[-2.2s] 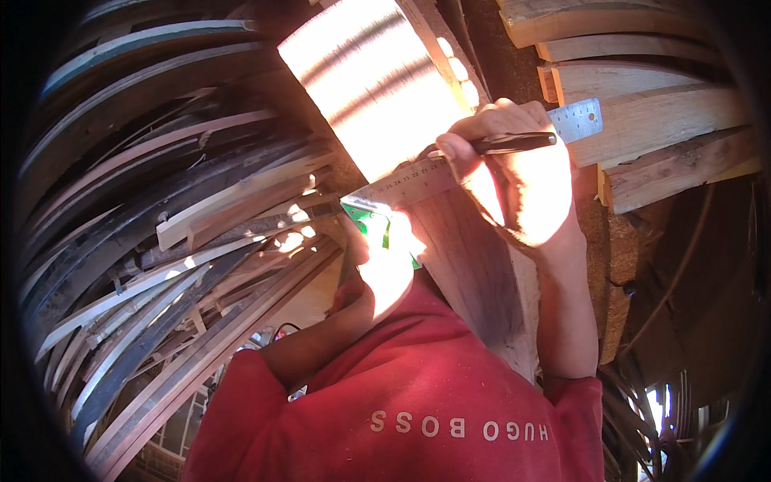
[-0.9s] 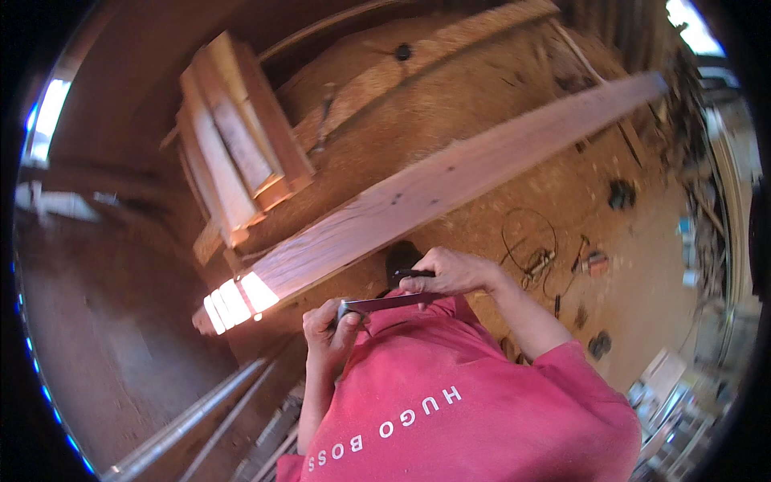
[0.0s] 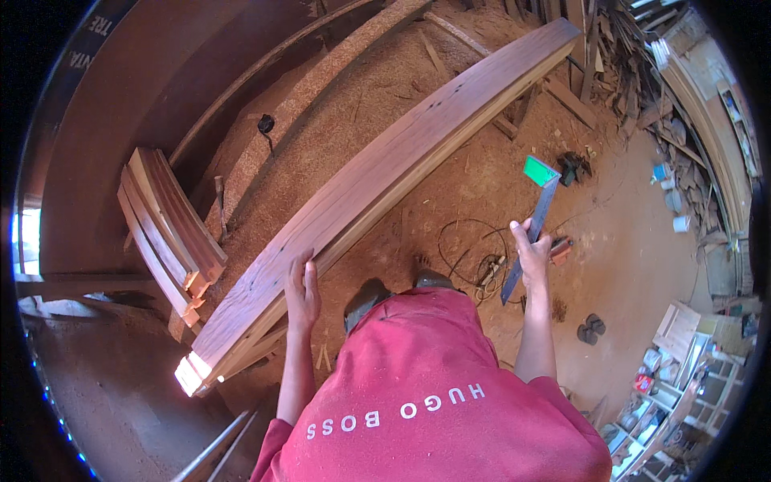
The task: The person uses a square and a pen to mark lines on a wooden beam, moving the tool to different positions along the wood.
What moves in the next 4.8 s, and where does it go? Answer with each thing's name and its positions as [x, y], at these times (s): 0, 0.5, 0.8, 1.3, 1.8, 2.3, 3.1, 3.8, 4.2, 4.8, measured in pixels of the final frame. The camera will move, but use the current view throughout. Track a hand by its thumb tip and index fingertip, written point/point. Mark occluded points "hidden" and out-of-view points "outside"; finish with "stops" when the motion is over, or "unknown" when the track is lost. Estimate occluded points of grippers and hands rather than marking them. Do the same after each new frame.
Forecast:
try square with green handle: [542, 211] [452, 125] [405, 92] [311, 95] [305, 90] stops
dark pen: [404, 219] [485, 150] [440, 102] [317, 92] [316, 90] [403, 121] [400, 127] [405, 127] [413, 127] [418, 129]
long reddish wooden beam: [355, 193] [373, 187] [389, 196] [383, 216] [384, 224] [358, 214] [355, 203] [362, 202] [364, 208] [354, 218]
left hand: [305, 264]/[308, 254] [315, 206]/[300, 206] [322, 208]/[305, 207] [321, 218]/[297, 221] [321, 220]/[301, 226] [314, 212]/[295, 217] [330, 201]/[293, 212] [357, 211]/[333, 215] [359, 220]/[329, 210] [333, 204]/[291, 206]
right hand: [512, 224]/[518, 235] [473, 163]/[483, 141] [436, 117]/[440, 95] [324, 96]/[314, 90] [320, 95]/[320, 88] [403, 132]/[406, 128] [425, 141]/[407, 136] [426, 145]/[409, 134] [431, 145]/[414, 126] [442, 144]/[425, 132]

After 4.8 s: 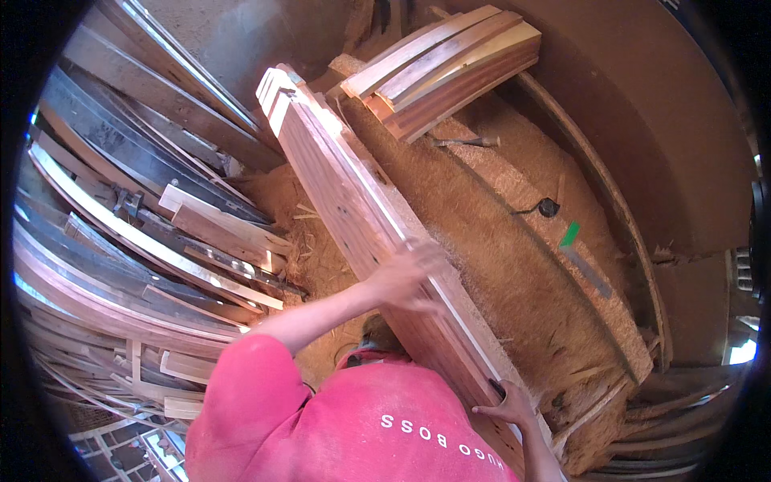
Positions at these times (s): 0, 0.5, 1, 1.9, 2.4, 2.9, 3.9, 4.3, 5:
dark pen: [498, 388] [492, 399] [481, 426] [425, 461] [367, 475] [251, 441] [173, 416] [182, 379] [169, 329]
long reddish wooden beam: [422, 319] [402, 306] [395, 314] [340, 350] [275, 435] [186, 434] [151, 436] [144, 414] [101, 354]
left hand: [434, 314]/[440, 267] [351, 267]/[375, 268] [337, 278]/[375, 277] [274, 326]/[323, 312] [165, 361]/[197, 349] [68, 357]/[71, 363] unknown
right hand: [474, 413]/[495, 390] [469, 418]/[492, 398] [460, 431]/[483, 421] [408, 463]/[430, 453] [355, 472]/[375, 463] [251, 439]/[253, 427] [178, 419]/[160, 398] [190, 388]/[172, 367] [173, 344]/[161, 320]

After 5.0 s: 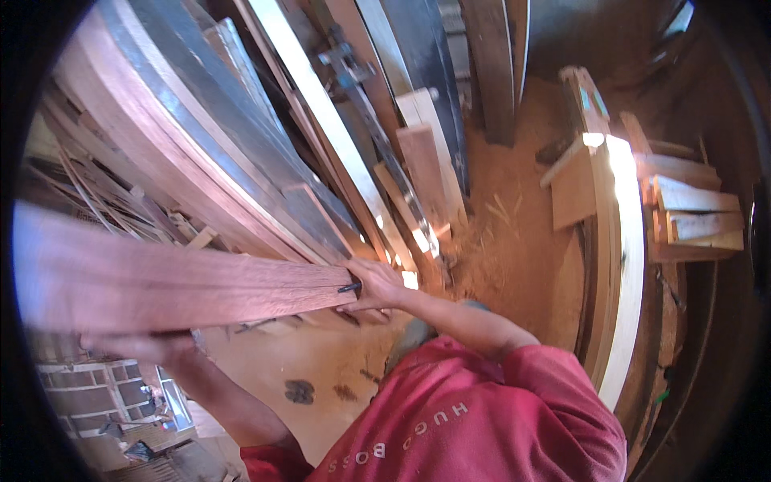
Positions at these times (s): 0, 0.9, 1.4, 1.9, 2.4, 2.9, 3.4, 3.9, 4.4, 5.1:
try square with green handle: [653, 415] [653, 415] [653, 415] [653, 415] [653, 415] [653, 415] [653, 415] [653, 415] [648, 418] [651, 461]
dark pen: [349, 288] hidden hidden hidden [495, 398] [434, 431] [473, 463] [411, 456] [404, 450] [416, 443]
long reddish wooden beam: [205, 289] [222, 5] outside [271, 5] [288, 39] [291, 57] [291, 57] [291, 57] hidden hidden
left hand: [87, 347]/[93, 293] [212, 30]/[248, 53] [243, 12]/[269, 33] [251, 23]/[272, 39] [257, 19]/[269, 49] [428, 149]/[417, 139] [478, 353]/[480, 330] [632, 393]/[636, 384] [646, 395]/[651, 395] [657, 452]/[648, 458]
right hand: [347, 311]/[340, 266] [513, 347]/[521, 342] [516, 305]/[523, 300] [521, 317]/[528, 314] [494, 391]/[488, 398] [429, 430]/[427, 433] [476, 458]/[465, 460] [414, 450]/[411, 448] [411, 446]/[404, 443] [421, 442]/[415, 437]

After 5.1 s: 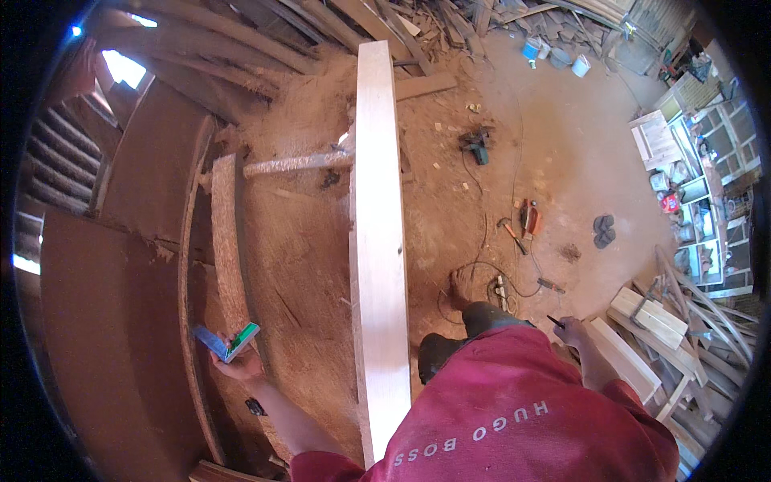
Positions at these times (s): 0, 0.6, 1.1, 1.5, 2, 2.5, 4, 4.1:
try square with green handle: [219, 346] [404, 163] [414, 43] [399, 34] [374, 50] [376, 63] stops
dark pen: [557, 323] [472, 158] [454, 81] [423, 42] [408, 54] [440, 34] [438, 21] [438, 20]
left hand: [214, 348]/[222, 336] [421, 175]/[418, 176] [427, 64]/[420, 71] [373, 55]/[377, 71] [342, 71]/[326, 78] [348, 64]/[332, 72] stops
right hand: [555, 330]/[559, 331] [463, 163]/[451, 172] [434, 81]/[434, 79] [418, 41]/[419, 38] [407, 54]/[407, 60] [431, 34]/[434, 41] [430, 23]/[425, 28] [429, 22]/[424, 27]

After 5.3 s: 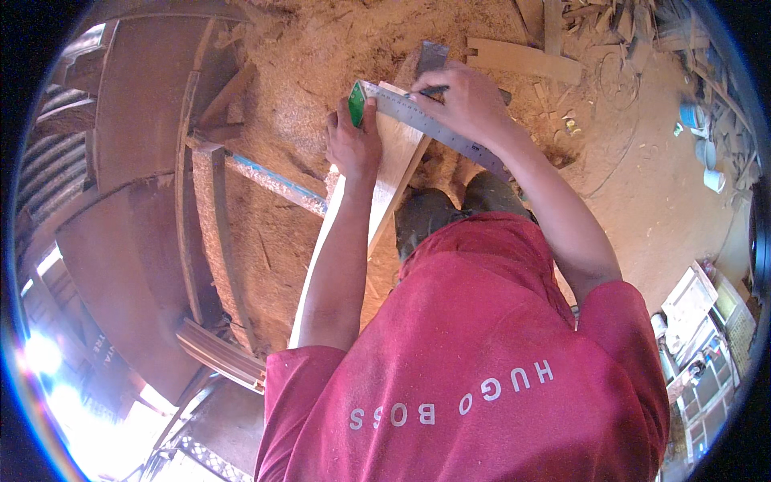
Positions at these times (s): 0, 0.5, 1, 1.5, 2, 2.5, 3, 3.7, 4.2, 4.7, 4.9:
try square with green handle: [416, 117] [419, 123] [385, 193] [375, 212] [378, 200] [379, 202] [369, 197] [369, 196] [375, 211] [375, 203] [374, 204]
dark pen: [429, 90] [514, 117] [538, 174] [502, 241] [486, 245] [475, 241] [392, 208] [393, 210] [446, 248] stops
left hand: [375, 101]/[347, 100] [370, 108]/[345, 105] [337, 176]/[314, 171] [329, 201]/[308, 192] stops
right hand: [417, 102]/[422, 94] [499, 121]/[501, 114] [521, 174]/[525, 166] [487, 237]/[490, 232] [470, 243]/[475, 238] [460, 237]/[463, 233] [378, 215]/[384, 209] [380, 216]/[387, 212] [431, 247]/[437, 242] stops

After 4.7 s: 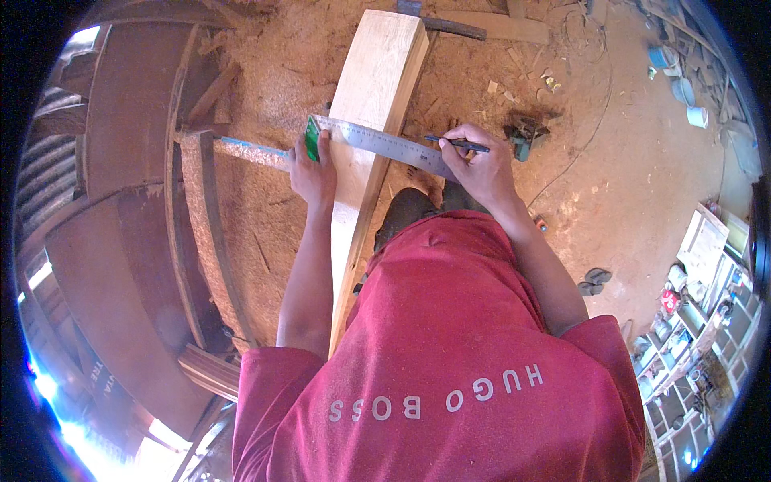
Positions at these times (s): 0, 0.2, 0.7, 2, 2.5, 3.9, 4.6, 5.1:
try square with green handle: [371, 140] [370, 141] [371, 140] [361, 134] [375, 142] [318, 317] [331, 320] [330, 318]
dark pen: [459, 143] [457, 146] [435, 138] [383, 120] [492, 163] [447, 329] [424, 358] [419, 361]
left hand: [325, 134]/[303, 135] [325, 134]/[302, 135] [325, 134]/[301, 135] [328, 132]/[306, 135] [326, 144]/[299, 143] [285, 326]/[278, 319] [297, 320]/[282, 310] [297, 320]/[281, 310]
right hand: [443, 144]/[448, 139] [441, 146]/[447, 142] [421, 141]/[425, 134] [371, 128]/[377, 124] [473, 164]/[478, 160] [447, 323]/[445, 325] [420, 355]/[420, 354] [416, 356]/[415, 356]

